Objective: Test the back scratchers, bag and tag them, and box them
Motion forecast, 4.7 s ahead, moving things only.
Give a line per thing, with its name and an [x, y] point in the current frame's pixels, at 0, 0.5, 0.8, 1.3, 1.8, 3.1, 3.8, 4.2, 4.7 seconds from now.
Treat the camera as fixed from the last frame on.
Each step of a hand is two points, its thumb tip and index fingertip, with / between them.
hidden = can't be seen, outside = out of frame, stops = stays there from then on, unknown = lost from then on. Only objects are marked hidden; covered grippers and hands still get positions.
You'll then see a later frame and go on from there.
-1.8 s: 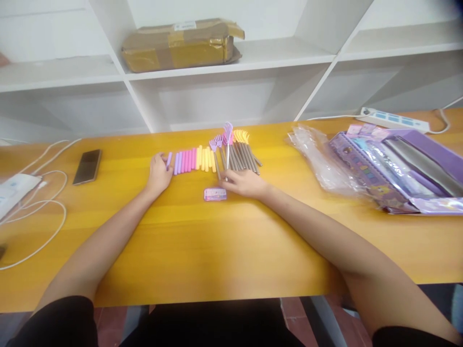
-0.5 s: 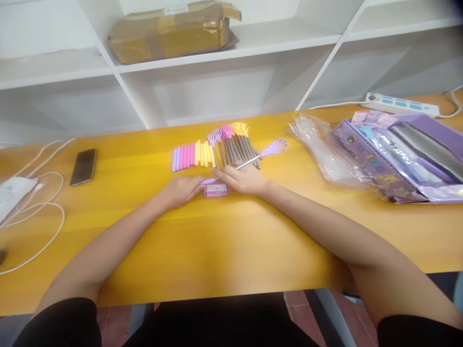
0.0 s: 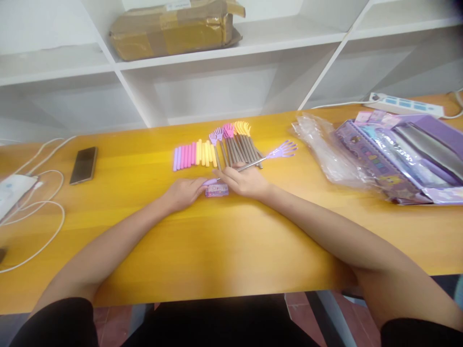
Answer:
telescopic back scratcher with purple claw: [257, 162] [259, 166] [258, 167] [249, 154] [237, 155] [227, 157] [226, 159] [224, 160] [221, 162]
purple handle grip: [208, 182] [207, 183] [207, 184] [202, 175] [198, 172] [189, 168] [190, 169] stops
left hand: [206, 188]/[209, 182] [206, 188]/[209, 182] [207, 189]/[209, 183] [201, 178]/[204, 175] [199, 173]/[200, 169] [190, 170]/[189, 167] [190, 171]/[189, 167] stops
right hand: [227, 177]/[212, 171] [227, 178]/[212, 172] [225, 181]/[210, 174] [231, 173]/[216, 165] [265, 136]/[262, 149] [266, 143]/[265, 157] [265, 146]/[261, 160] [256, 149]/[257, 165] [249, 152]/[250, 169]

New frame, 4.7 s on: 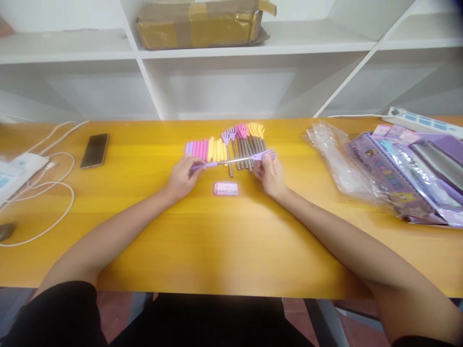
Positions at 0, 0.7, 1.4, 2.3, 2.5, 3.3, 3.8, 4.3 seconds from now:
telescopic back scratcher with purple claw: [235, 160] [234, 164] [234, 167] [236, 165] [234, 164] [234, 164] [234, 157] [236, 85]
purple handle grip: [204, 166] [206, 170] [208, 173] [210, 169] [210, 168] [210, 168] [207, 161] [183, 99]
left hand: [204, 168]/[204, 164] [207, 171]/[206, 169] [209, 174]/[209, 171] [211, 170]/[212, 167] [211, 170]/[212, 167] [208, 168]/[213, 168] [208, 162]/[211, 158] [192, 113]/[194, 101]
right hand: [266, 152]/[263, 170] [264, 156]/[263, 173] [263, 160]/[262, 180] unknown

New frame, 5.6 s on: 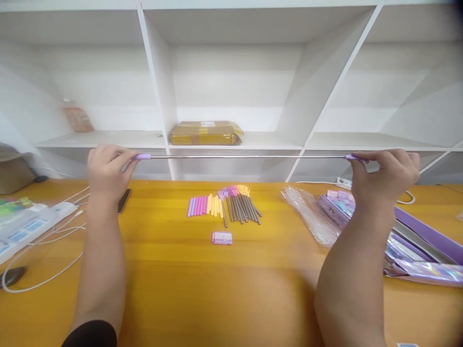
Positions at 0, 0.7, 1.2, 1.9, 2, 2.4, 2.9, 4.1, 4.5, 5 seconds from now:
telescopic back scratcher with purple claw: [246, 156] [244, 155] [244, 160] [237, 162] [231, 163] [211, 182] [214, 181] [213, 183] [213, 161] [236, 156]
purple handle grip: [137, 156] [133, 154] [132, 162] [132, 166] [155, 168] [182, 182] [181, 181] [174, 182] [125, 163] [110, 159]
left hand: [141, 159]/[141, 154] [131, 154]/[138, 152] [133, 160]/[136, 160] [132, 166]/[137, 167] [149, 169]/[155, 171] [179, 186]/[188, 188] [188, 180]/[190, 187] [192, 187]/[200, 185] [150, 168]/[151, 172] [134, 163]/[131, 165]
right hand: [345, 149]/[357, 160] [342, 156]/[352, 156] [350, 155]/[349, 156] [327, 149]/[331, 158] [297, 154]/[300, 162] [230, 180]/[229, 187] [235, 178]/[237, 186] [235, 182]/[239, 192] [285, 158]/[285, 166] [337, 152]/[347, 158]

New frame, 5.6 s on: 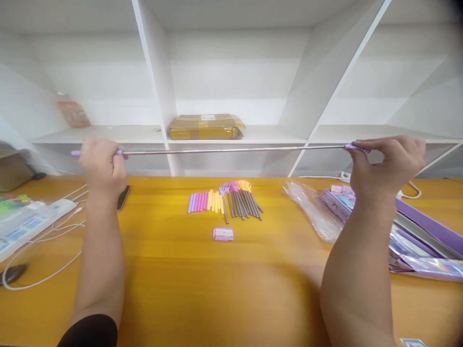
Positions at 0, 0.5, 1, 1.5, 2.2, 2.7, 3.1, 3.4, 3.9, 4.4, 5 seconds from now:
telescopic back scratcher with purple claw: [236, 149] [238, 149] [235, 150] [234, 151] [208, 171] [215, 170] [212, 180] [215, 178] [215, 179] [212, 167] [237, 149]
purple handle grip: [99, 153] [104, 154] [98, 155] [101, 157] [153, 171] [166, 169] [177, 178] [180, 178] [177, 177] [149, 166] [105, 155]
left hand: [117, 156]/[124, 160] [115, 160]/[127, 159] [111, 159]/[121, 160] [116, 161]/[121, 163] [166, 175]/[176, 178] [169, 174]/[172, 180] [182, 180]/[187, 188] [186, 180]/[192, 186] [188, 183]/[193, 184] [160, 172]/[154, 176] [115, 160]/[109, 164]
right hand: [348, 145]/[355, 149] [352, 143]/[362, 148] [347, 143]/[357, 149] [345, 141]/[349, 149] [246, 169]/[249, 181] [252, 165]/[259, 178] [233, 177]/[240, 191] [240, 175]/[244, 186] [238, 177]/[243, 186] [263, 164]/[271, 172] [344, 135]/[362, 149]

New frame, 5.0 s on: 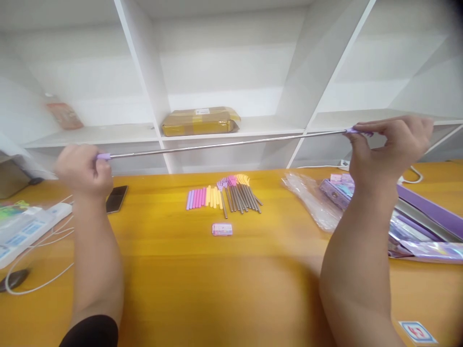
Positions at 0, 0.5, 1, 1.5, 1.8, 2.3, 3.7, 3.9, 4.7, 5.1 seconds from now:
telescopic back scratcher with purple claw: [230, 144] [232, 143] [234, 142] [231, 146] [206, 183] [199, 179] [198, 216] stops
purple handle grip: [94, 157] [91, 157] [94, 157] [100, 161] [177, 177] [166, 179] [199, 239] stops
left hand: [105, 162]/[100, 166] [111, 166]/[102, 163] [114, 165]/[103, 164] [117, 159]/[111, 168] [181, 176]/[183, 182] [182, 181]/[180, 185] [205, 237]/[200, 233] [206, 241]/[201, 234] [206, 239]/[203, 235] [204, 236]/[204, 233]
right hand: [341, 123]/[360, 135] [349, 124]/[365, 134] [348, 131]/[361, 133] [340, 125]/[345, 131] [227, 175]/[229, 180] [230, 183]/[234, 174] [255, 215]/[260, 223] [270, 203]/[274, 212] [324, 208]/[335, 210] [348, 203]/[347, 208]

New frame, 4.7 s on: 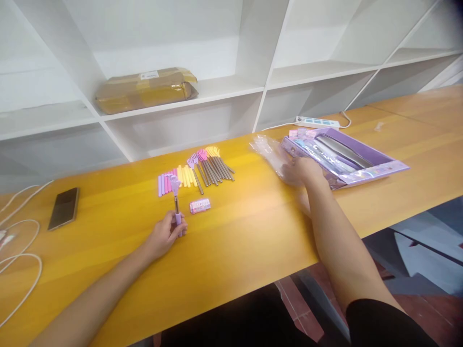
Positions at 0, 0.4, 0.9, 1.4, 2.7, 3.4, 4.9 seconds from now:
telescopic back scratcher with purple claw: [176, 202] [174, 201] [183, 210] [191, 215] [218, 194] [225, 205] [221, 209]
purple handle grip: [179, 224] [178, 224] [194, 239] [194, 247] [232, 210] [250, 204] hidden
clear plastic sleeve bag: hidden [290, 168] [246, 183] [214, 248] [164, 206] [175, 206] [169, 215]
left hand: [184, 222]/[181, 220] [182, 220]/[181, 217] [196, 234]/[201, 215] [196, 232]/[204, 237] [171, 208]/[182, 215] [166, 204]/[177, 202] [182, 217]/[177, 216]
right hand: [284, 165]/[292, 164] [301, 156]/[300, 160] [226, 193]/[214, 186] [212, 238]/[202, 236] [223, 198]/[216, 192] [219, 208]/[215, 206] [218, 211]/[216, 210]

